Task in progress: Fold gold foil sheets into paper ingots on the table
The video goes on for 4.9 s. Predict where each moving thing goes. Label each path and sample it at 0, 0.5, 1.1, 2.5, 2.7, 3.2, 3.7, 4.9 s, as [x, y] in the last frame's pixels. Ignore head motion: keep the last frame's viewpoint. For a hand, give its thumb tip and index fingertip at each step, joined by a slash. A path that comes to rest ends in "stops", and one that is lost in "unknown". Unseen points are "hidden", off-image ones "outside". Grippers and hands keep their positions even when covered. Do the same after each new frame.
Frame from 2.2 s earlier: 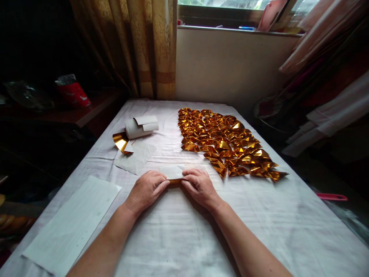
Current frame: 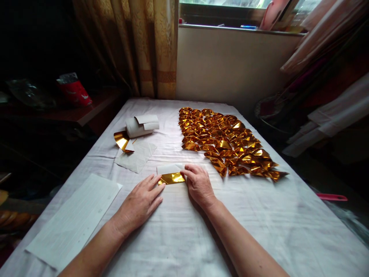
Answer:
gold foil sheet with white backing: [172, 175] [173, 171] [172, 167] [170, 170] [171, 169] [175, 167] [176, 166] [172, 174]
left hand: [159, 197]/[165, 187] [168, 184]/[170, 177] [170, 178]/[169, 176] [164, 174]/[164, 173] [164, 173]/[168, 172] [173, 177]/[171, 175] [171, 172]/[171, 174] [169, 178]/[165, 179]
right hand: [189, 174]/[180, 171] [177, 180]/[171, 175] [173, 175]/[171, 177] [174, 173]/[174, 174] [176, 174]/[175, 173] [186, 174]/[180, 167] [187, 172]/[179, 165] [178, 176]/[179, 178]

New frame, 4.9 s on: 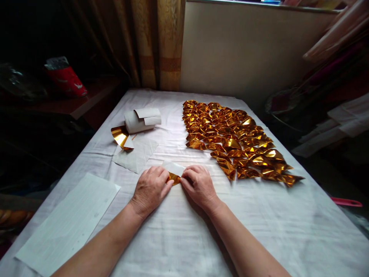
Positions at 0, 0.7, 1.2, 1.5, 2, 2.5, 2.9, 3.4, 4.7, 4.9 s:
left hand: [171, 180]/[167, 181] [173, 182]/[167, 180] [164, 182]/[168, 176] [164, 181]/[167, 175] [168, 180]/[167, 178] [167, 180]/[167, 181] [166, 177]/[167, 176] [166, 177]/[166, 173] [163, 180]/[167, 175] [167, 184]/[169, 175]
right hand: [182, 178]/[182, 180] [184, 177]/[181, 178] [181, 180]/[178, 181] [175, 187]/[177, 181] [177, 187]/[178, 181] [182, 177]/[180, 180] [181, 172]/[182, 175] [180, 171]/[182, 173] [171, 189]/[174, 170] [171, 188]/[174, 170]

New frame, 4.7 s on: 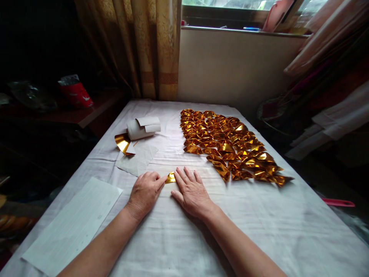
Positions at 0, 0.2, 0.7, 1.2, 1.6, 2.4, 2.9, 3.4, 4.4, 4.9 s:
left hand: [162, 183]/[167, 178] [166, 187]/[169, 178] [166, 187]/[169, 179] [169, 180]/[169, 176] [171, 175]/[173, 170] [170, 172]/[171, 169] [173, 181]/[172, 177] [171, 183]/[171, 175] [171, 182]/[170, 181] [171, 182]/[170, 182]
right hand: [171, 191]/[173, 173] [171, 191]/[173, 173] [178, 189]/[181, 172] [183, 183]/[181, 174] [185, 182]/[179, 177] [191, 189]/[178, 178] [186, 182]/[177, 173] [177, 184]/[177, 183] [175, 179]/[177, 181] [181, 175]/[179, 176]

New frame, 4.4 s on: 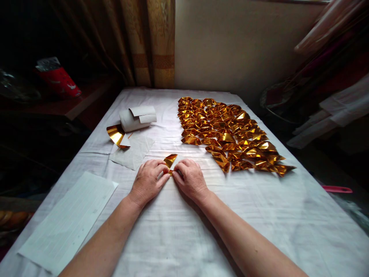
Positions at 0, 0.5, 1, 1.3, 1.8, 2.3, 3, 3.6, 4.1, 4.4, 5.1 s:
left hand: [168, 175]/[168, 173] [168, 175]/[168, 174] [161, 172]/[165, 164] [159, 170]/[164, 169] [159, 168]/[164, 165] [167, 175]/[165, 177] [173, 177]/[165, 176] [163, 181]/[166, 176] [165, 179]/[168, 175] stops
right hand: [173, 171]/[175, 173] [179, 167]/[177, 168] [185, 163]/[182, 156] [185, 169]/[179, 159] [184, 171]/[178, 163] [177, 176]/[176, 177] [179, 173]/[181, 167] [175, 177]/[172, 174] [172, 183]/[173, 176] [172, 179]/[174, 176] [169, 177]/[173, 175]

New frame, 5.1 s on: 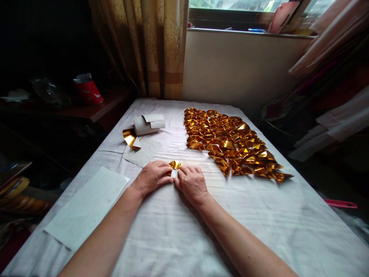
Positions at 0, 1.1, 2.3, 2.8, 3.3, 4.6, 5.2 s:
gold foil sheet with white backing: [175, 169] [177, 168] [178, 168] [177, 169] [178, 169] [180, 158] [181, 159]
left hand: [173, 178]/[173, 174] [170, 168]/[170, 163] [174, 175]/[176, 163] [172, 173]/[174, 168] [171, 170]/[171, 169] [173, 155]/[171, 160] [175, 157]/[173, 161]
right hand: [175, 176]/[178, 176] [186, 168]/[184, 167] [179, 181]/[180, 166] [180, 180]/[181, 166] [183, 172]/[180, 169] [188, 157]/[187, 161] [188, 157]/[186, 162]

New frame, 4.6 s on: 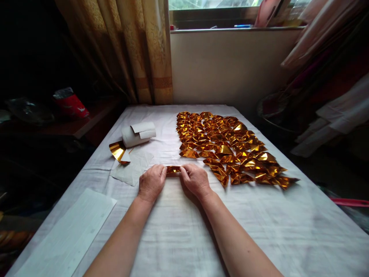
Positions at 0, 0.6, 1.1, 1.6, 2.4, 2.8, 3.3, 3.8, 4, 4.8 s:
gold foil sheet with white backing: [173, 170] [174, 172] [172, 171] [173, 171] [175, 171] [187, 162] [193, 162] stops
left hand: [164, 168]/[163, 173] [166, 170]/[166, 173] [163, 169]/[164, 174] [163, 169]/[165, 174] [165, 170]/[166, 173] [170, 172]/[167, 176] [167, 171]/[167, 176] [166, 171]/[166, 176] [166, 171]/[166, 176] [146, 167]/[141, 161]
right hand: [181, 168]/[181, 173] [181, 169]/[179, 174] [179, 171]/[178, 177] [179, 170]/[178, 176] [182, 170]/[181, 172] [195, 161]/[194, 164] [200, 159]/[199, 163] [198, 159]/[198, 161] [197, 159]/[196, 159] [175, 178]/[174, 180]

